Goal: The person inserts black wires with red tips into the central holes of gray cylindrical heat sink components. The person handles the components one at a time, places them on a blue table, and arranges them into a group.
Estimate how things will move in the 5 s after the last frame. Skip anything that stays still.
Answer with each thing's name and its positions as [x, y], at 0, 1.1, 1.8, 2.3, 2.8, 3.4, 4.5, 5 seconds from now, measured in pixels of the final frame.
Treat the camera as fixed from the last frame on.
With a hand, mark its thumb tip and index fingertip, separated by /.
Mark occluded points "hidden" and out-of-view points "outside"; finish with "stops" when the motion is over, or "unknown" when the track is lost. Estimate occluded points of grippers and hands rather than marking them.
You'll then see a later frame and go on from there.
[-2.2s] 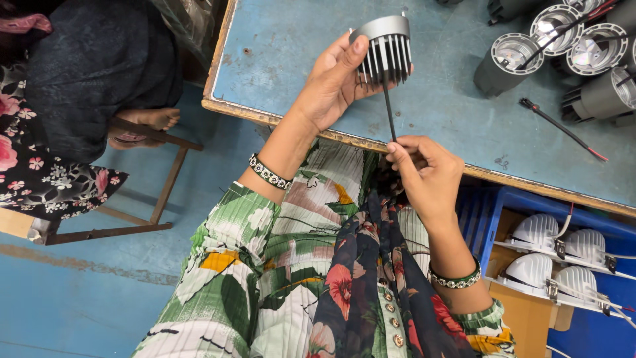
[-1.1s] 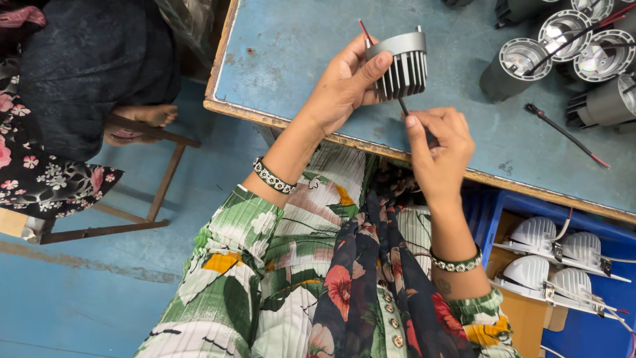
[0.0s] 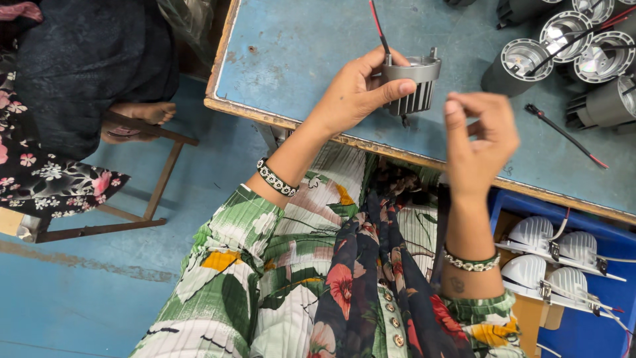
gray cylindrical heat sink: [409, 85] [419, 96] [427, 107] [483, 124] [489, 127] [494, 131] [572, 91] [569, 97]
black wire with red tip: [382, 35] [442, 71] [464, 84] [529, 109] [536, 121] [565, 125] [629, 94] [606, 116]
left hand: [408, 89]/[405, 73] [417, 129]/[421, 75] [414, 139]/[428, 78] [416, 125]/[424, 76] [416, 119]/[422, 82] [415, 113]/[423, 82] [410, 104]/[419, 80] [393, 76]/[404, 63]
right hand: [448, 99]/[452, 94] [443, 67]/[450, 65] [472, 68]/[475, 70] [544, 104]/[544, 102] [501, 110]/[513, 126] [520, 115]/[516, 121] [605, 95]/[603, 97] [559, 157]/[568, 148]

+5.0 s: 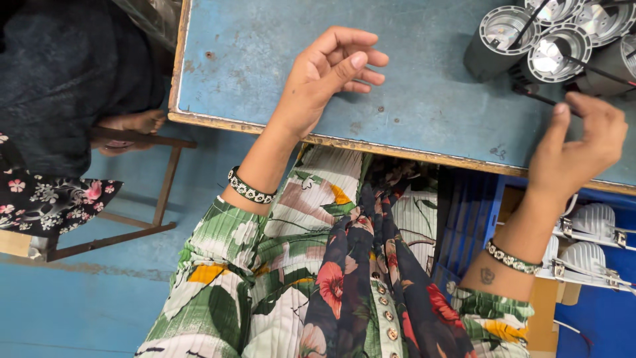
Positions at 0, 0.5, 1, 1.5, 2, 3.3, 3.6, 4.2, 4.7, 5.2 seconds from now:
gray cylindrical heat sink: hidden hidden outside outside hidden [384, 38] [386, 35] [333, 11] [338, 12] [339, 12]
black wire with red tip: [542, 98] [553, 102] [545, 127] [496, 70] [504, 83] [551, 128] [532, 95] [391, 82] [384, 79] [383, 74]
left hand: [359, 57]/[372, 40] [361, 56]/[371, 39] [359, 53]/[368, 36] outside outside [400, 73]/[376, 1] [402, 74]/[376, 2] outside/[345, 2] outside/[351, 7] outside/[346, 2]
right hand: [558, 120]/[567, 109] [562, 145]/[568, 129] [568, 147]/[567, 146] [525, 89]/[529, 85] [532, 98]/[549, 97] [622, 120]/[603, 119] [501, 100]/[502, 105] [413, 110]/[415, 113] [404, 106]/[407, 108] [403, 103]/[405, 103]

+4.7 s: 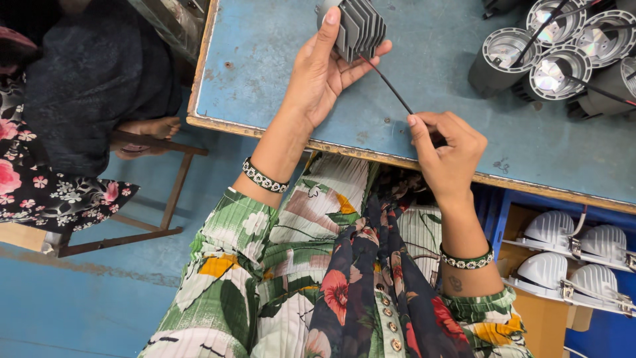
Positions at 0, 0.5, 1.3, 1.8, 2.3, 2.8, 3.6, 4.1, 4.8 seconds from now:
gray cylindrical heat sink: [355, 28] [355, 28] [356, 28] [367, 34] [372, 39] [361, 34] [400, 56] [414, 101] [599, 107]
black wire with red tip: [395, 92] [393, 86] [392, 89] [384, 86] [381, 88] [385, 88] [381, 62] [452, 103] outside
left hand: [327, 16]/[366, 25] [329, 17]/[361, 20] [329, 16]/[361, 21] [356, 31]/[359, 30] [366, 40]/[356, 40] [354, 35]/[344, 37] [406, 94]/[386, 67] [407, 123]/[420, 66] [412, 110]/[410, 63]
right hand: [413, 117]/[416, 118] [412, 113]/[414, 114] [411, 114]/[413, 114] [396, 106]/[400, 106] [389, 93]/[384, 99] [403, 113]/[402, 95] [424, 88]/[438, 71] [424, 85]/[431, 76] outside

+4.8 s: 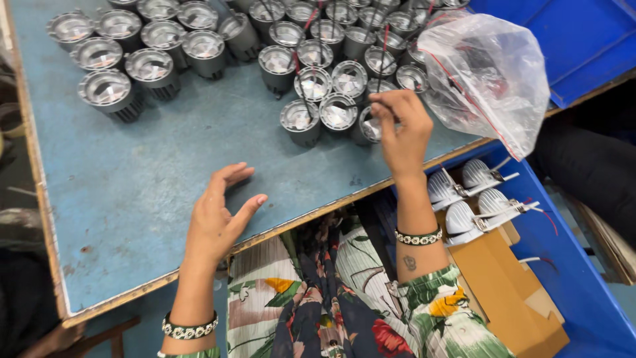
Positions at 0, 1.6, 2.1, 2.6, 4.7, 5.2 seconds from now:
black wire with red tip: [380, 85] [371, 139] stops
clear plastic bag of wires: [484, 80] [484, 80] [484, 80] [432, 108] [475, 99] [481, 90]
left hand: [262, 198]/[239, 167] [161, 174]/[176, 160] [170, 176]/[182, 166] [172, 171]/[180, 158] [174, 173]/[181, 163] [192, 175]/[196, 165]

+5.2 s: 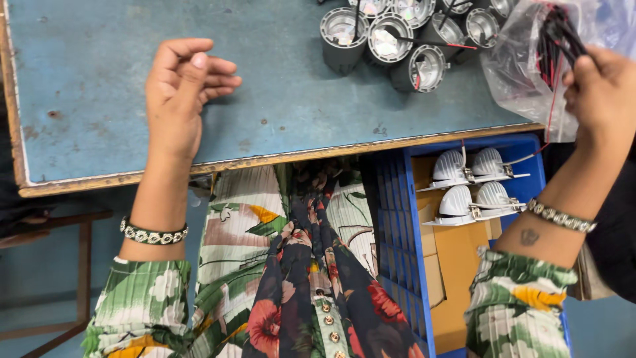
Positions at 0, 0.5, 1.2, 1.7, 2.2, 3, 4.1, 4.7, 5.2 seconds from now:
gray cylindrical heat sink: [389, 42] [389, 42] [389, 42] [389, 42] [389, 42] [389, 42] [373, 66] [387, 67] [411, 44]
gray cylindrical heat sink: [419, 70] [419, 70] [419, 70] [419, 70] [419, 70] [419, 70] [412, 77] [424, 70] [445, 52]
bundle of black wires with red tips: [568, 45] [468, 82] [273, 50] [288, 41] [287, 17] [321, 39] stops
clear plastic bag of wires: [547, 65] [560, 48] stops
cluster of wired gray heat sinks: [422, 18] [422, 18] [422, 18] [422, 18] [422, 18] [422, 18] outside outside outside
left hand: [200, 56]/[207, 47] [204, 64]/[210, 56] [215, 67]/[215, 58] [233, 76]/[229, 65] [241, 77]/[235, 66] [274, 94]/[253, 34] [346, 94]/outside [374, 85]/[371, 12] [399, 61]/outside
right hand: [583, 64]/[570, 56] [474, 93]/[469, 75] [300, 92]/[303, 61] [311, 78]/[314, 74] [310, 78]/[315, 71] [399, 111]/[461, 89] [371, 95]/[454, 51] [387, 95]/[456, 34] [407, 75]/[476, 17]

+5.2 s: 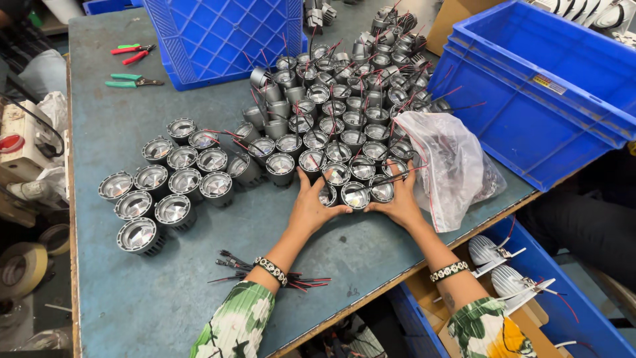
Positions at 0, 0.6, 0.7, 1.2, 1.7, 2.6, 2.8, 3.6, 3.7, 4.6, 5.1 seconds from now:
gray cylindrical heat sink: [355, 196] [356, 175] [357, 172] [360, 159] [362, 143] [376, 128] [382, 128] [384, 120] [384, 121] [371, 126] [371, 126]
gray cylindrical heat sink: [382, 189] [381, 170] [382, 168] [384, 152] [385, 137] [394, 119] [395, 114] [394, 107] [394, 107] [389, 112] [389, 112]
cluster of wired gray heat sinks: [348, 111] [346, 100] [348, 98] [348, 85] [349, 75] [357, 65] [357, 63] [357, 61] [356, 62] [366, 68] [366, 68]
left hand: [351, 212]/[329, 169] [353, 189]/[331, 150] [354, 187]/[331, 148] [358, 173]/[335, 137] [362, 156]/[337, 123] [378, 137]/[346, 113] [383, 138]/[354, 115] [384, 127]/[354, 110] [385, 127]/[354, 109] [358, 189]/[352, 168] [280, 302]/[276, 289]
right hand: [365, 210]/[391, 158] [366, 191]/[396, 143] [366, 189]/[397, 142] [369, 174]/[399, 129] [368, 159]/[403, 117] [385, 138]/[409, 100] [391, 129]/[410, 95] [395, 122]/[406, 89] [393, 122]/[406, 88] [387, 245]/[386, 235] [394, 248]/[394, 243]

